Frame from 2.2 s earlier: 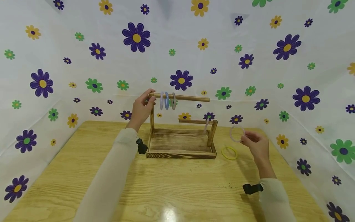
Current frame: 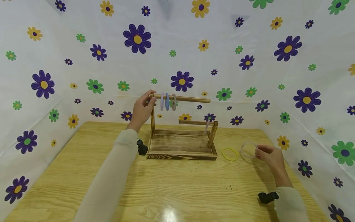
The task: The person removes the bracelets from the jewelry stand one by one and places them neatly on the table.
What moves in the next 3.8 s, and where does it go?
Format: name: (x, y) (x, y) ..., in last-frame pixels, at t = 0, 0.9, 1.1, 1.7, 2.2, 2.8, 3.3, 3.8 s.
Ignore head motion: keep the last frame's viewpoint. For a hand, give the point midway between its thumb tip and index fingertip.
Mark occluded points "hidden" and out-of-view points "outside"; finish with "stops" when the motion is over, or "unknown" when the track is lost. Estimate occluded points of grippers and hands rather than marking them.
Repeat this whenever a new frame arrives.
right hand: (254, 147) (256, 150) (257, 150) (258, 154) (258, 155) (258, 155) (256, 152) (245, 136)

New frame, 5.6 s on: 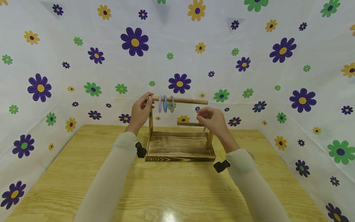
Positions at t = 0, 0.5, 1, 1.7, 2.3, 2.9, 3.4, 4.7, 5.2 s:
dusty pink bracelet: (172, 104) (172, 104) (172, 104) (172, 104) (173, 104) (173, 104) (176, 104) (181, 105) (184, 105)
right hand: (197, 115) (184, 112) (176, 109) (174, 109) (177, 109) (179, 107) (181, 107) (187, 106) (189, 106)

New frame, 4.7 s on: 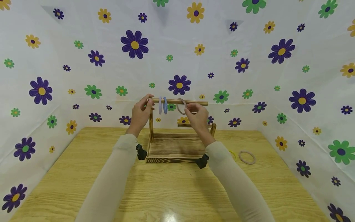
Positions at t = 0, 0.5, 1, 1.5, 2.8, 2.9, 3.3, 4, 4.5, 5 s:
dusty pink bracelet: (181, 106) (184, 106) (185, 106) (187, 107) (193, 107) (194, 107) (195, 107) (197, 108) (199, 108) (201, 107)
right hand: (187, 108) (188, 108) (190, 108) (192, 108) (198, 108) (199, 108) (200, 109) (202, 108) (205, 109) (207, 109)

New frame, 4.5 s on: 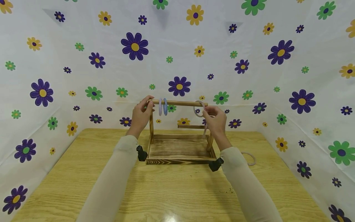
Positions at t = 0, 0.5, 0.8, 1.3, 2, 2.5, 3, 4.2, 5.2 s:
dusty pink bracelet: (199, 109) (201, 108) (203, 108) (207, 108) (214, 108) (217, 111) (221, 117) (230, 144) (240, 159)
right hand: (205, 110) (207, 110) (208, 110) (212, 110) (219, 109) (222, 111) (227, 117) (236, 140) (243, 153)

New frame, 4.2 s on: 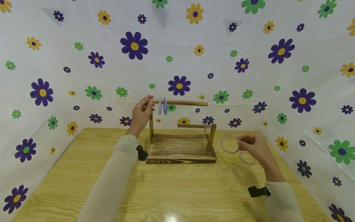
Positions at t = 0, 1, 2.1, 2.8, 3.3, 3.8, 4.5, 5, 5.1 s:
dusty pink bracelet: (230, 144) (240, 158) (251, 172) (253, 174) stops
right hand: (236, 140) (243, 152) (255, 163) (255, 165) (256, 166) stops

